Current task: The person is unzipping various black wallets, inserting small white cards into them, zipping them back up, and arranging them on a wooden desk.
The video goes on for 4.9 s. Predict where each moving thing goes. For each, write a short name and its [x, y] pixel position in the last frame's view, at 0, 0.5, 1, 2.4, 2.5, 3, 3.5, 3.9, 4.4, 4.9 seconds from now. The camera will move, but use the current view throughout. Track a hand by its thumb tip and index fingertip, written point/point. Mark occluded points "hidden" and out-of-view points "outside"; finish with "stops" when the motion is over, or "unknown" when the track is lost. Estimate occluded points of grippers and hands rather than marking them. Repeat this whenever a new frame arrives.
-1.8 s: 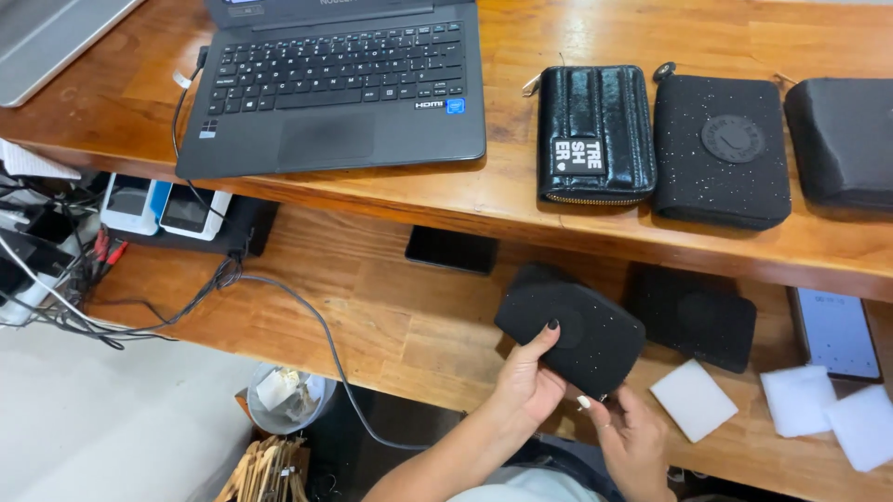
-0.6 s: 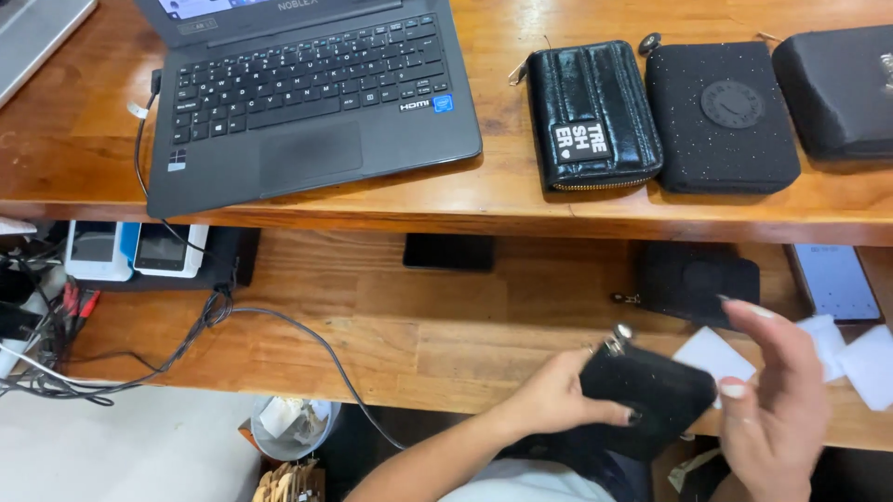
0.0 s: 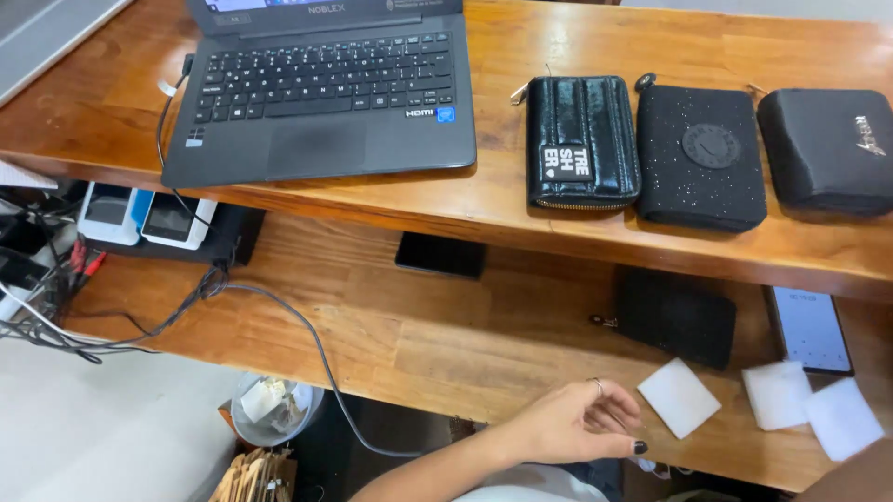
black speckled zip wallet: [675, 317] [675, 317] [653, 307] [553, 422] [551, 428] [542, 340] [575, 378] [573, 396] [588, 405] [607, 392]
white foam square: hidden hidden hidden hidden hidden hidden hidden hidden [572, 401] [660, 383]
left hand: [636, 448]/[637, 415] [607, 427]/[605, 418] [605, 406]/[591, 362] [572, 425]/[577, 398] [566, 424]/[570, 405] [524, 309]/[542, 319] [551, 332]/[559, 324] [572, 386]/[545, 323] [563, 409]/[533, 318] [608, 429]/[553, 313]

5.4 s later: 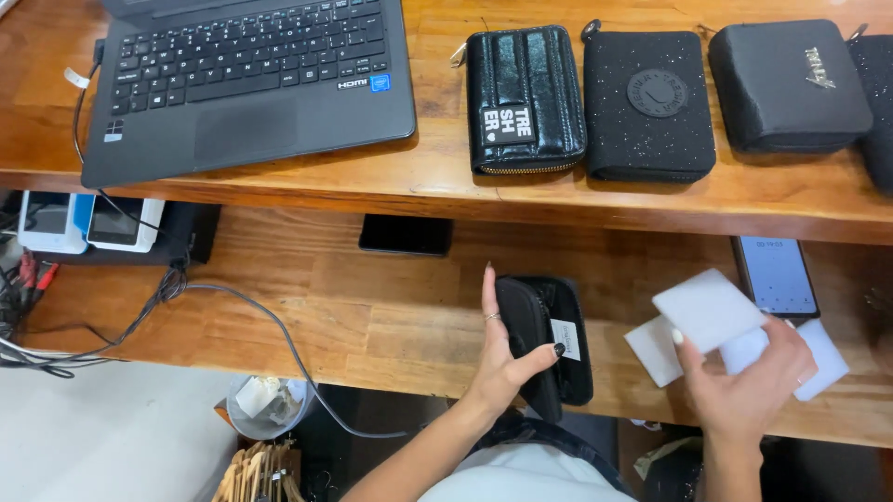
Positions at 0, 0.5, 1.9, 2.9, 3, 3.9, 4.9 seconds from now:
black speckled zip wallet: [544, 342] [554, 347] [570, 347] [584, 350] [585, 353] [604, 394] [587, 372]
white foam square: [709, 311] [662, 294] stops
left hand: [554, 348]/[485, 270] [553, 356]/[496, 266] [556, 349]/[509, 275] [559, 346]/[573, 336] [561, 352]/[576, 336] [584, 411]/[601, 370] [594, 437]/[546, 292]
right hand: [680, 343]/[763, 325] [578, 431]/[603, 347] [589, 381]/[615, 333] [678, 369]/[676, 364] [685, 384]/[683, 369] [696, 364]/[684, 343] [647, 380]/[652, 377]

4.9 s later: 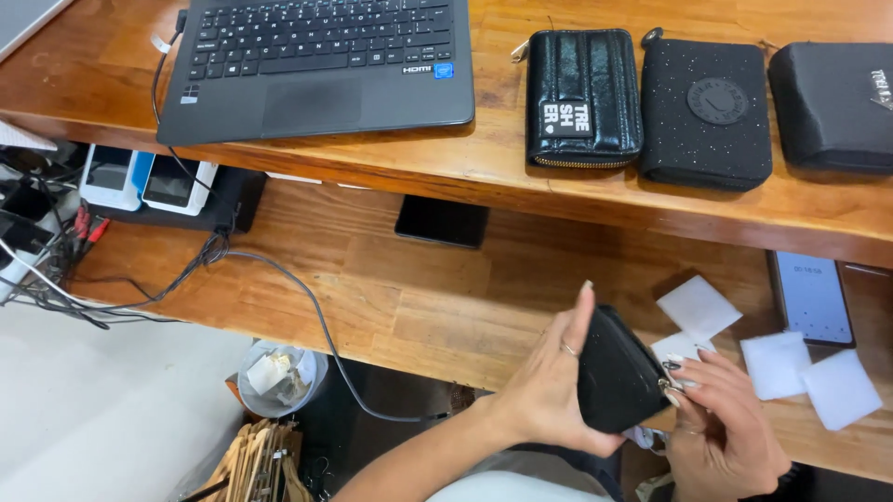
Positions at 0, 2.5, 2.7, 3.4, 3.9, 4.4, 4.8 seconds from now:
black speckled zip wallet: [618, 371] [737, 92] stops
black wallet with gold lettering: [837, 107] [844, 143] [778, 211] [595, 398] [559, 354] [577, 309] [595, 345]
left hand: [619, 438]/[583, 290] [599, 406]/[603, 369] [616, 393]/[626, 356] [594, 397]/[615, 355] [552, 323]/[562, 291] [542, 293]/[538, 288] [572, 316]/[566, 284]
right hand: [679, 385]/[683, 383] [779, 234]/[859, 124] unknown

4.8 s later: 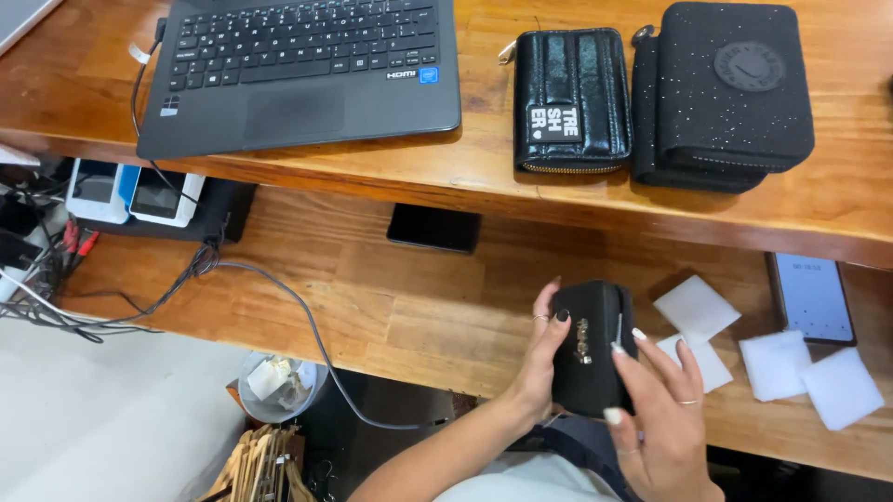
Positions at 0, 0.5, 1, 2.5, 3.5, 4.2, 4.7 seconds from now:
black wallet with gold lettering: [592, 347] [582, 349] [586, 352] [598, 357] [620, 351] [625, 353] [614, 352]
white foam square: [696, 308] [696, 308] [696, 308] [651, 364] [636, 371] [624, 366] [611, 357]
left hand: [568, 319]/[562, 284] [573, 362]/[550, 277] [568, 366]/[541, 275] [583, 372]/[566, 277] [626, 383]/[573, 288] [627, 376]/[574, 283] [621, 371]/[567, 284]
right hand: [616, 414]/[616, 363] [580, 420]/[570, 374] [595, 408]/[588, 371] [653, 373]/[700, 338] [632, 384]/[666, 351] [621, 398]/[646, 372] [620, 373]/[624, 364]

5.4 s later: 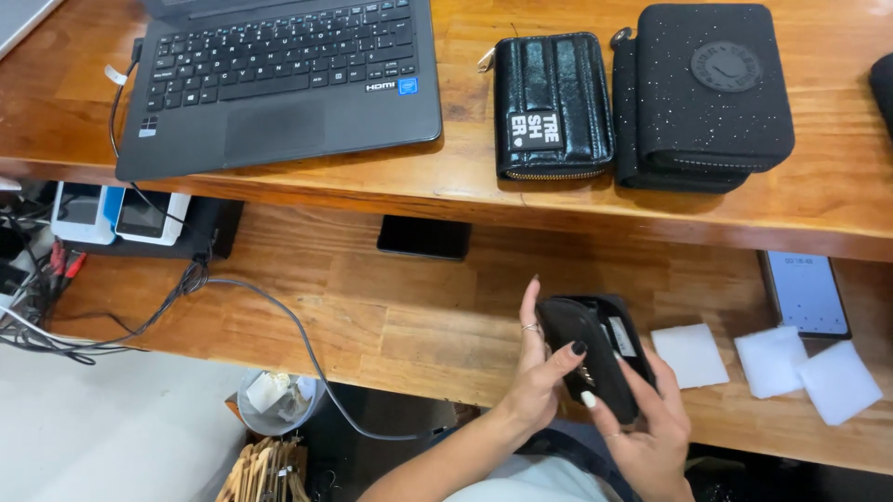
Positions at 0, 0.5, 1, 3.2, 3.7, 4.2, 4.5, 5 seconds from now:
black speckled zip wallet: [883, 98] [883, 98] [883, 98] hidden hidden [802, 390] [621, 379] [563, 414]
black wallet with gold lettering: [594, 356] [563, 333] [563, 343] [807, 118] stops
left hand: [583, 351]/[533, 282] [561, 328]/[559, 317] [554, 332]/[564, 325] [618, 405]/[616, 381] [627, 425]/[624, 398] [623, 424]/[627, 356] [611, 377]/[609, 349] [582, 400]/[570, 383]
right hand: [594, 397]/[619, 358] [575, 414]/[624, 364] [609, 402]/[611, 395] unknown

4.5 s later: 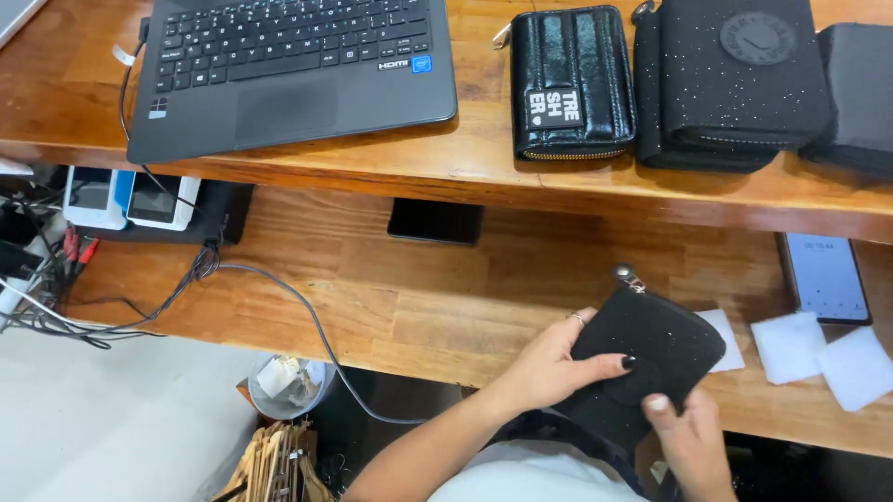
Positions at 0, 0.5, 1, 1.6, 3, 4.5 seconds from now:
black speckled zip wallet: [642, 365] [595, 395] [582, 393] [557, 298] [592, 338] [618, 343]
white foam square: [719, 340] [719, 340] [719, 340] [719, 340] [719, 340] [677, 376]
left hand: [627, 363]/[625, 335] [597, 387]/[584, 370] [575, 371]/[588, 359] [533, 280]/[544, 285] [583, 345]/[543, 271] [618, 367]/[565, 275]
right hand: [651, 392]/[646, 367] [627, 358]/[605, 326] [638, 336]/[632, 332] [572, 384]/[584, 385] [618, 400]/[619, 338] [719, 376]/[721, 344]

